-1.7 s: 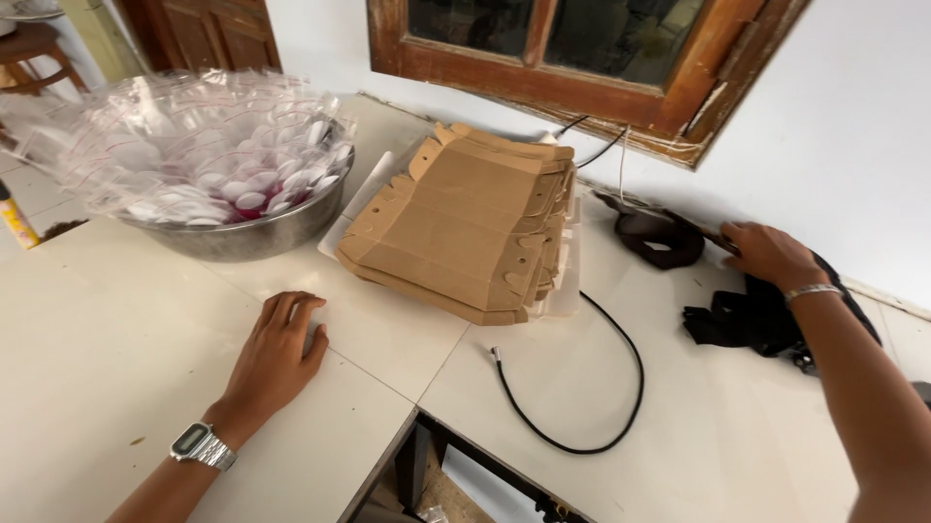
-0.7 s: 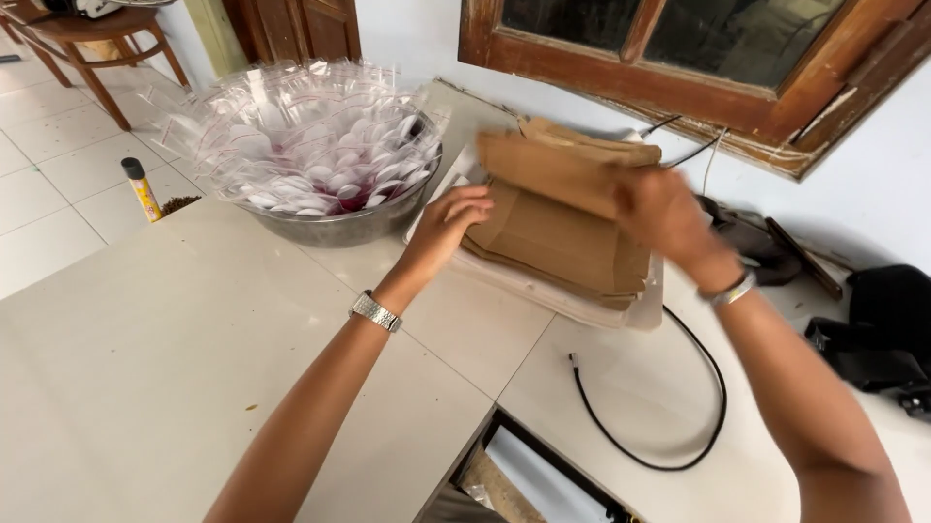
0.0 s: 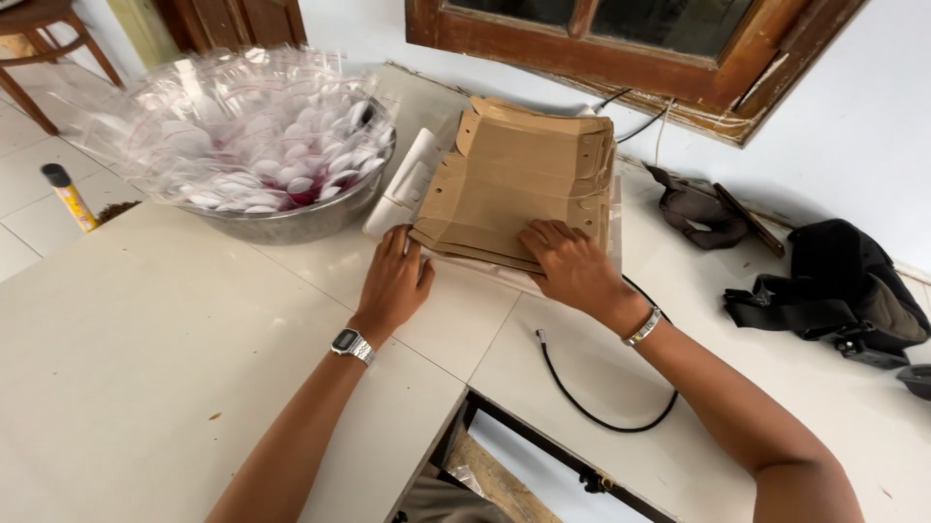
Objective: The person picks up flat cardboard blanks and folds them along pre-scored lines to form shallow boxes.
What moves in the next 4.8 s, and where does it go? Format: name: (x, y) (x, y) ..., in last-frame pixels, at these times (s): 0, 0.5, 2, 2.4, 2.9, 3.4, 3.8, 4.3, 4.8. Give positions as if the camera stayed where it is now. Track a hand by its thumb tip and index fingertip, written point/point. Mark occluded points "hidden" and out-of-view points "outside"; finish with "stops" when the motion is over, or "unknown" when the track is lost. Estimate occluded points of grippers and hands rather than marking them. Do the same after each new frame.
black cable: (666, 410) (711, 338) (706, 278) (733, 287) (717, 265) outside (740, 184) stops
stack of cardboard blanks: (521, 196) (521, 196) (521, 196) (512, 208) (499, 193) (511, 208) stops
white plastic tray: (502, 211) (502, 211) (502, 211) (488, 220) (475, 214) (483, 219) stops
brown cardboard box blank: (521, 185) (524, 192) (524, 192) (511, 196) (489, 178) (499, 192) (523, 193) (521, 182) (510, 175)
left hand: (427, 263)/(419, 246) (425, 265)/(420, 245) (557, 323)/(570, 261) (590, 291)/(598, 251) (556, 232)/(562, 214) (559, 275)/(568, 257) (474, 213)/(455, 179) (425, 180)/(426, 193) (427, 226)/(405, 209)
right hand: (526, 274)/(523, 237) (637, 391)/(658, 397) (659, 275)/(660, 260) (604, 260)/(612, 255) (709, 217)/(722, 229) outside/(926, 218) (845, 173)/(840, 174) (513, 261)/(504, 236) (513, 215)/(506, 200)

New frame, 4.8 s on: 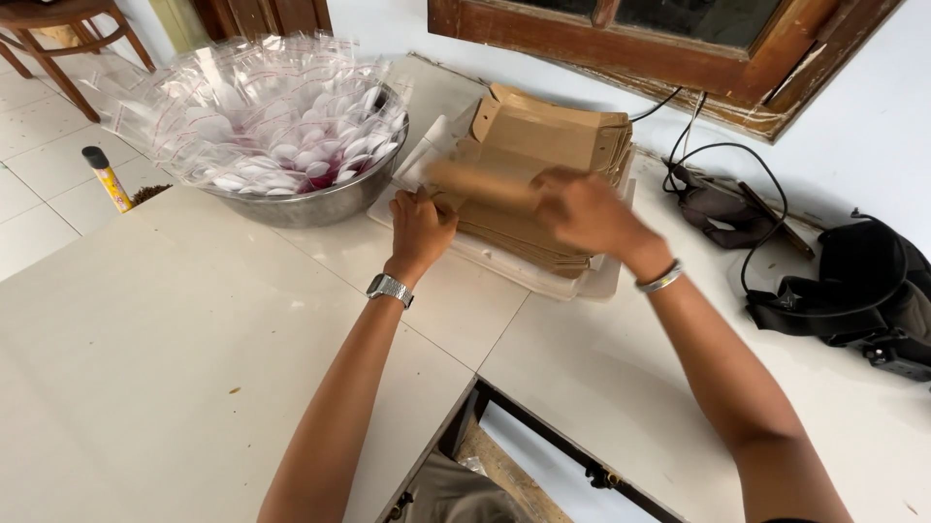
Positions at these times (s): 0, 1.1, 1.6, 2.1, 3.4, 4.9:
brown cardboard box blank: (535, 167) (528, 164) (530, 176) (546, 138) (670, 38) (188, 404)
brown cardboard box blank: hidden hidden hidden hidden (514, 182) (430, 244)
left hand: (449, 217)/(428, 200) (438, 209)/(437, 201) (439, 205)/(425, 189) (449, 178)/(455, 201) (499, 250)/(509, 223) (6, 419)/outside
right hand: (537, 207)/(530, 192) (513, 259)/(515, 222) (505, 243)/(513, 218) (566, 167)/(562, 158) (785, 37)/(783, 71) (193, 304)/(193, 285)

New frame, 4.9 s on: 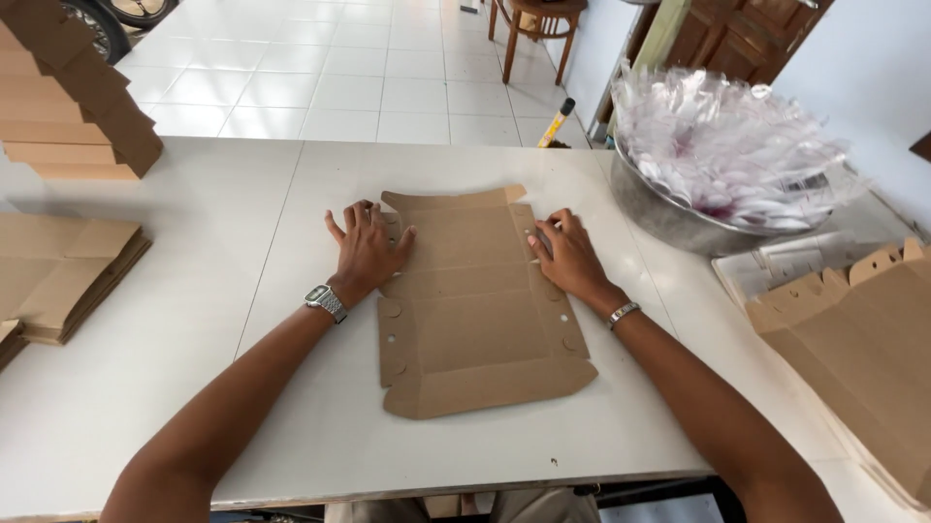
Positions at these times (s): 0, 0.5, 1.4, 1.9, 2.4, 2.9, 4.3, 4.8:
brown cardboard box blank: (473, 298) (505, 297) (501, 327) (513, 285) (498, 252) (507, 286) (504, 253) (465, 272)
left hand: (411, 230)/(378, 208) (396, 223)/(390, 214) (403, 195)/(409, 192) (436, 240)/(435, 231) (422, 207)/(415, 203) (424, 225)/(426, 201) (404, 228)/(412, 182) (455, 256)/(436, 218)
right hand: (530, 240)/(535, 228) (549, 228)/(556, 199) (573, 190)/(570, 185) (600, 177)/(601, 176) (553, 214)/(553, 203) (569, 203)/(576, 197) (576, 239)/(564, 199) (572, 256)/(564, 243)

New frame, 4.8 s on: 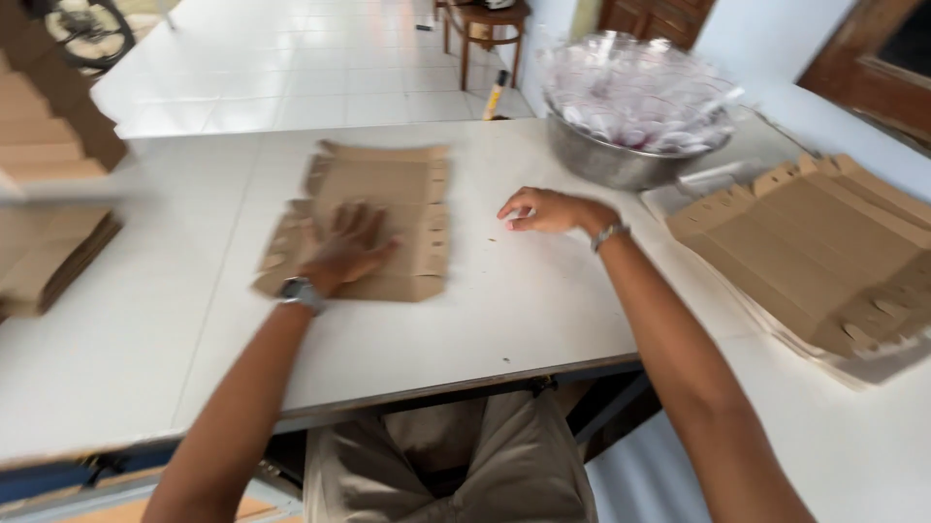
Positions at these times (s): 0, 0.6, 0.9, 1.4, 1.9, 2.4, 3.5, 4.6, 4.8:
brown cardboard box blank: (367, 221) (342, 235) (334, 237) (207, 267) stops
brown cardboard box blank: (807, 250) (847, 253) (861, 222) (437, 123) (365, 257) (429, 262) (436, 261) (403, 237) (408, 212)
left hand: (399, 240)/(382, 209) (325, 224)/(295, 197) (326, 228)/(312, 207) (344, 175)/(377, 203) (235, 139)/(265, 146) (298, 165)/(365, 191) (338, 202)/(341, 192) (291, 169)/(291, 169) (283, 159)/(297, 171)
right hand: (507, 228)/(502, 219) (738, 301)/(781, 254) (869, 214)/(881, 217) (492, 226)/(489, 228) (420, 215)/(416, 237) (472, 176)/(476, 172) (497, 173)/(494, 179) (475, 220)/(480, 231) (485, 194)/(489, 201)

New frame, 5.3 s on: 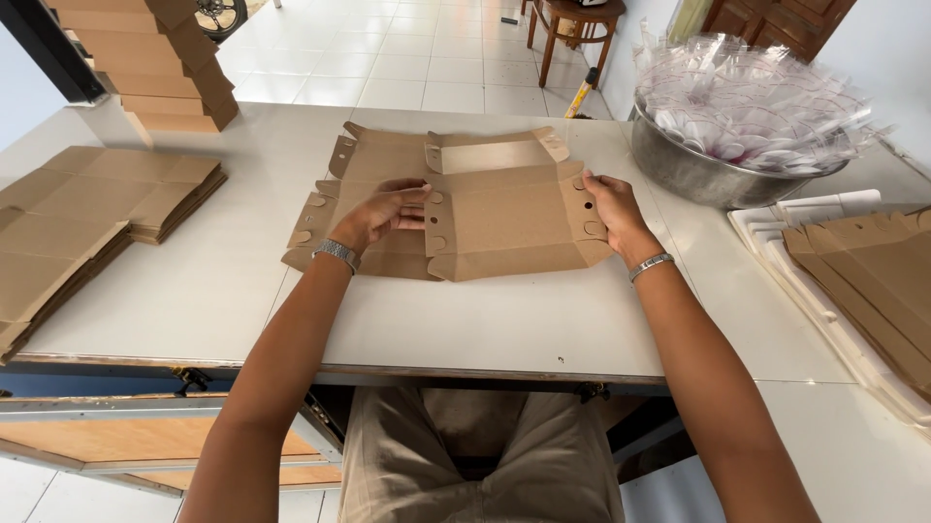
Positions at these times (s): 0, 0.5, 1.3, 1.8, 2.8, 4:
brown cardboard box blank: (509, 206) (509, 203) (497, 195) (490, 210) (385, 200) (384, 213)
left hand: (430, 187)/(425, 183) (427, 181)/(422, 178) (432, 205)/(432, 191) (431, 191)/(414, 179) (328, 210)/(326, 174) (371, 197)/(349, 176)
right hand: (582, 173)/(579, 187) (592, 167)/(584, 181) (578, 205)/(578, 191) (556, 228)/(553, 217) (544, 206)/(535, 199) (744, 253)/(785, 235)

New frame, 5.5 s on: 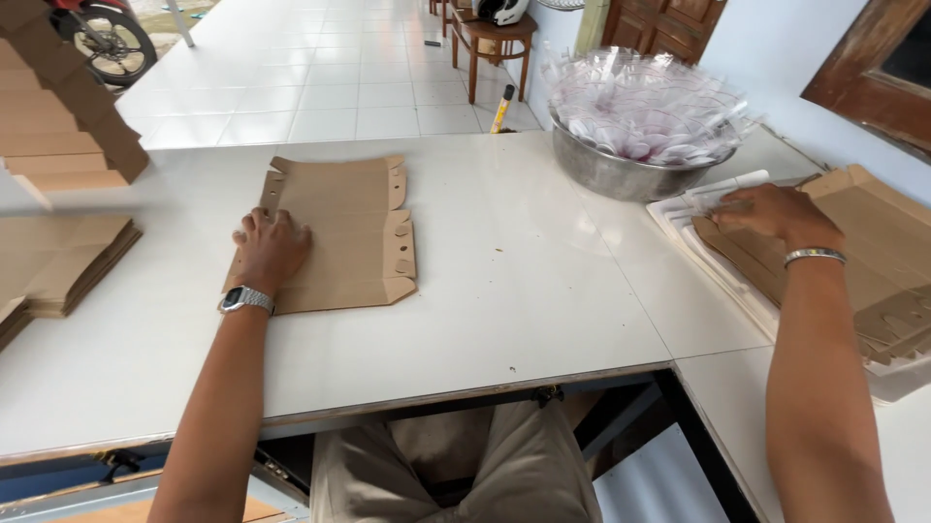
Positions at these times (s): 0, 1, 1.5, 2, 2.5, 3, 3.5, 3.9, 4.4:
brown cardboard box blank: (327, 232) (309, 234) (287, 238) (277, 231) stops
brown cardboard box blank: (858, 254) (799, 239) (789, 211) (753, 113) (741, 181) (795, 158) (861, 165) (926, 103) (448, 103)
brown cardboard box blank: hidden hidden hidden (689, 212) (669, 264) (689, 247) (696, 237) (754, 252) (748, 240)
left hand: (302, 226)/(287, 223) (234, 230)/(235, 218) (275, 207)/(265, 190) (366, 219)/(381, 217) (661, 291)/(687, 271) (679, 291)/(724, 293) (682, 289)/(764, 278) (714, 328)/(760, 316) (326, 119)/(390, 117)
right hand: (715, 220)/(726, 203) (754, 192)/(777, 183) unknown

